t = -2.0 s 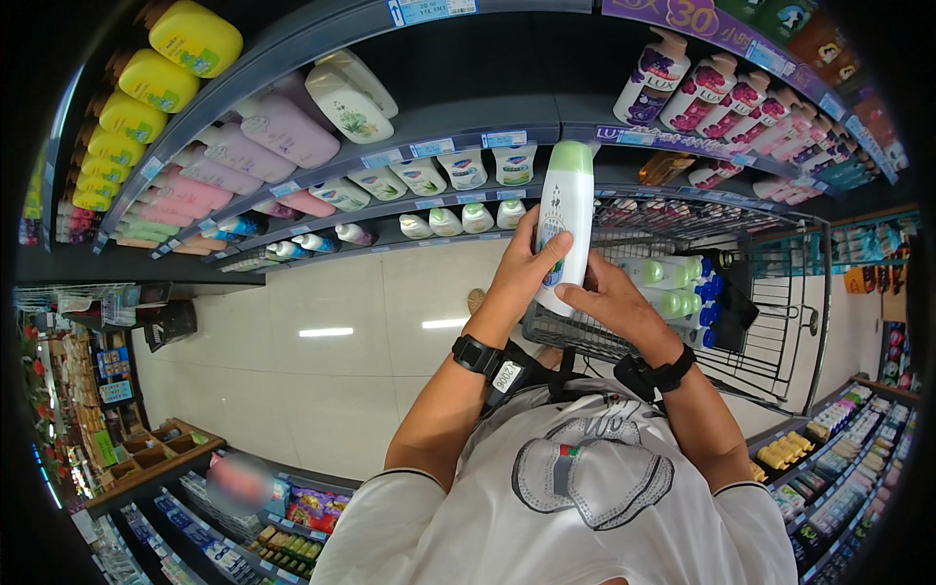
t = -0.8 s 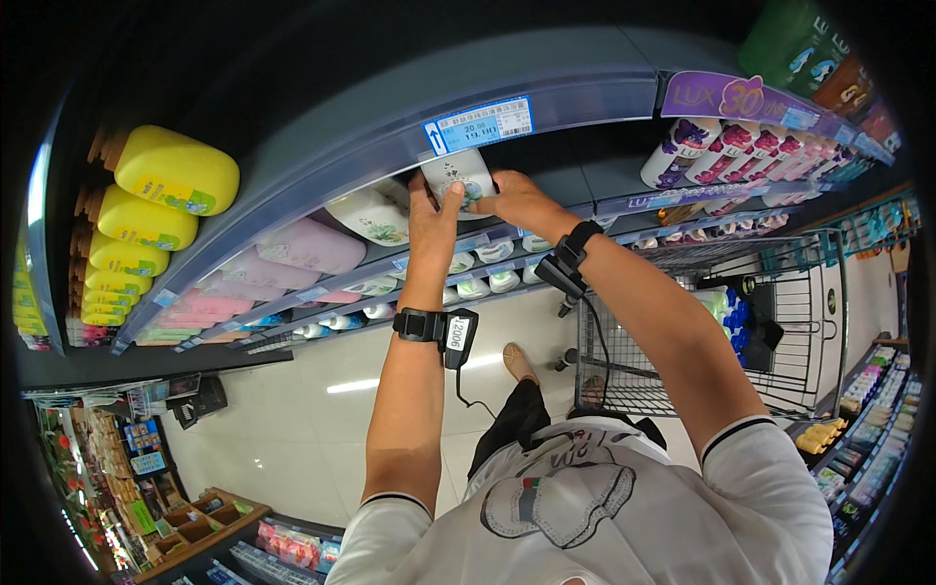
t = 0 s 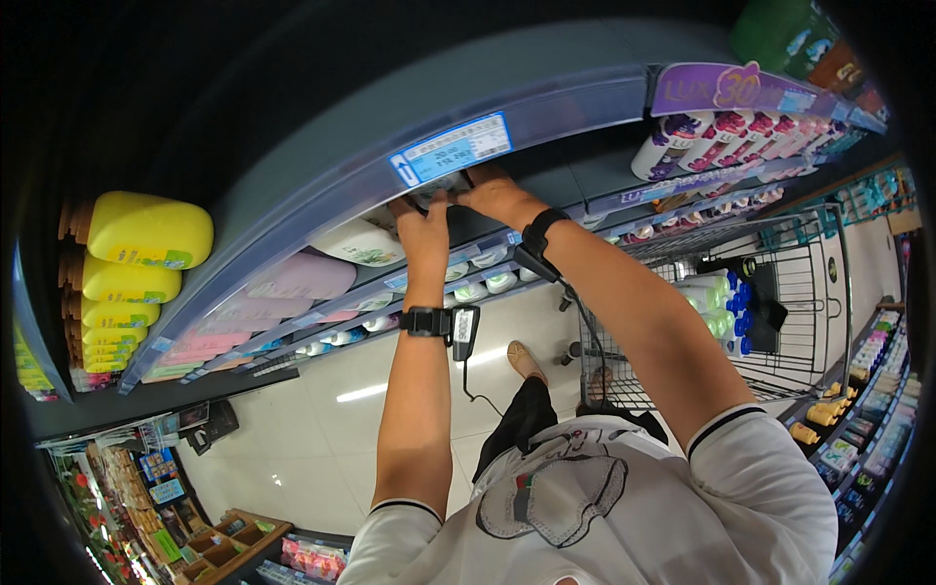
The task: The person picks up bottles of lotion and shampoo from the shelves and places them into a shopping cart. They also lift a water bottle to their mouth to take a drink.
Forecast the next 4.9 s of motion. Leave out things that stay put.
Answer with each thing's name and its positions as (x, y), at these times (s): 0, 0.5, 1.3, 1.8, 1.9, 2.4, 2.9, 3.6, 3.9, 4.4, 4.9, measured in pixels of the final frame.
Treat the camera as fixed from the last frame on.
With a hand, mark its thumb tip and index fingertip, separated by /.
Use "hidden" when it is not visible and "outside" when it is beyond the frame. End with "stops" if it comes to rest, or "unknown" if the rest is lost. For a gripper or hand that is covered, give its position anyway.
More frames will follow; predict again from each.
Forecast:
white body wash bottle with green cap: hidden hidden (653, 303) (685, 336) (698, 341) (723, 342) (698, 335) (692, 347) (685, 351) (683, 357) (681, 358)
left hand: (441, 192)/(404, 180) (532, 304)/(500, 284) (568, 385)/(541, 370) (633, 342)/(605, 314) (662, 339)/(636, 308) (707, 377)/(691, 342) (694, 379)/(672, 346) (692, 382)/(662, 333) (682, 380)/(655, 337) stops
right hand: (448, 201)/(452, 164) (655, 284)/(654, 275) (652, 307)/(660, 286) (711, 334)/(701, 308) (740, 338)/(726, 316) (772, 299)/(745, 287) (719, 331)/(688, 315) (707, 343)/(685, 330) (707, 351)/(678, 334) (704, 354)/(677, 339) (702, 359)/(676, 343)

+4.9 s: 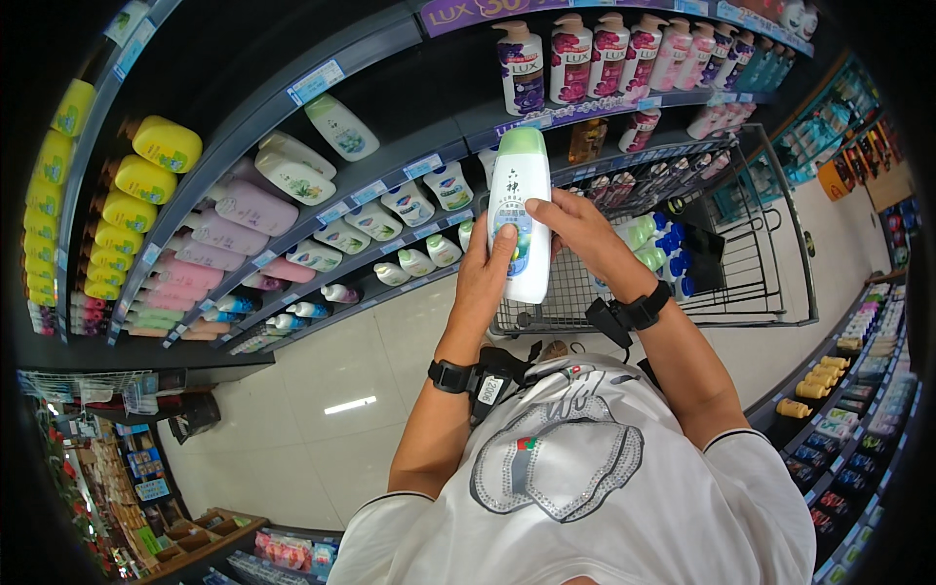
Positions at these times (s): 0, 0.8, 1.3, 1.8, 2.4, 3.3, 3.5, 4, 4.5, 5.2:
white body wash bottle with green cap: (521, 216) (469, 222) (457, 221) (452, 222) (439, 200) (378, 167) (357, 151) (330, 143) (341, 143) (340, 146)
left hand: (508, 226)/(505, 214) (458, 222)/(497, 201) (456, 226)/(481, 197) (432, 227)/(456, 200) (424, 217)/(430, 204) (374, 199)/(376, 192) (355, 183)/(355, 173) (337, 170)/(328, 161) (353, 171)/(334, 164) (356, 172)/(334, 162)
right hand: (531, 204)/(523, 211) (503, 286)/(479, 252) (493, 300)/(468, 277) (475, 286)/(460, 268) (455, 233)/(458, 227) (397, 200)/(402, 186) (380, 184)/(388, 167) (355, 164)/(360, 147) (364, 164)/(370, 143) (368, 169)/(374, 148)

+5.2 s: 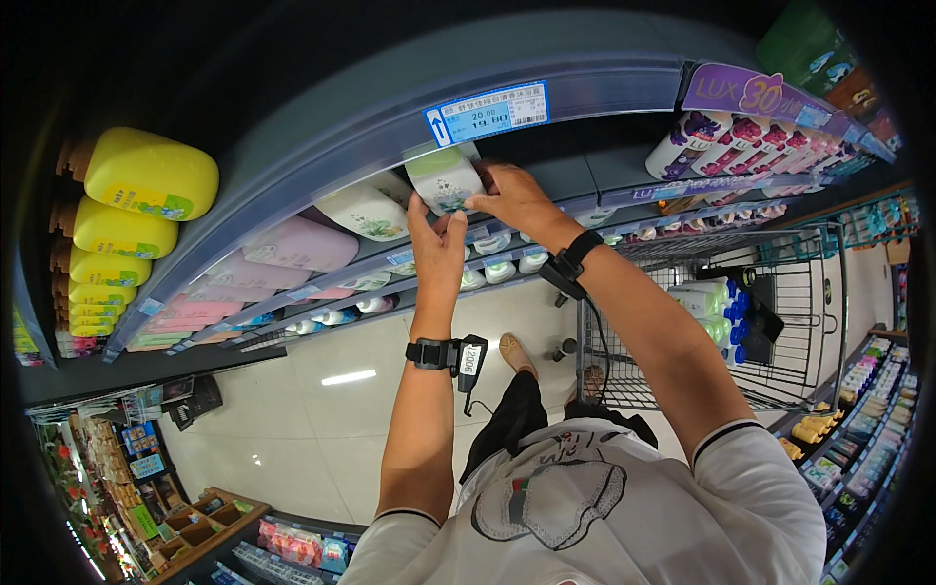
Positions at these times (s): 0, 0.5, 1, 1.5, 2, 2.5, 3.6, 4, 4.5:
white body wash bottle with green cap: (446, 178) (448, 181) (437, 182) stops
white body wash bottle with green cap: hidden hidden hidden hidden hidden (693, 336) (679, 334) (749, 368) (751, 382)
left hand: (460, 214)/(420, 187) (464, 223)/(420, 201) (457, 225)/(412, 204) (451, 226)/(404, 208) (509, 276)/(475, 251) (606, 315)/(584, 290) (618, 357)/(600, 335) (706, 340)/(686, 317) (713, 357)/(691, 330)
right hand: (468, 206)/(474, 172) (461, 212)/(465, 151) (452, 216)/(455, 163) (444, 219)/(448, 183) (552, 257)/(568, 211) (695, 323)/(708, 311) (678, 335)/(684, 309) (763, 332)/(749, 316) (770, 299)/(749, 295)

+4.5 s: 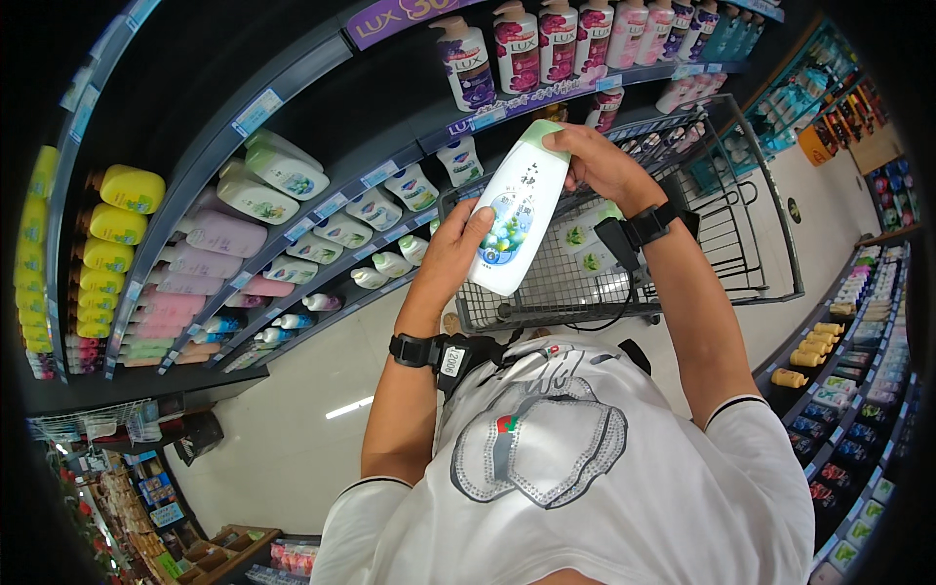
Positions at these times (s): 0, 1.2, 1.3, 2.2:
white body wash bottle with green cap: (519, 208) (453, 224) (450, 226) (429, 237)
left hand: (490, 209)/(492, 207) (456, 229)/(496, 229) (454, 232)/(495, 229) (424, 231)/(479, 230)
right hand: (546, 138)/(534, 151) (458, 148)/(450, 170) (450, 151)/(447, 172) (419, 169)/(437, 188)

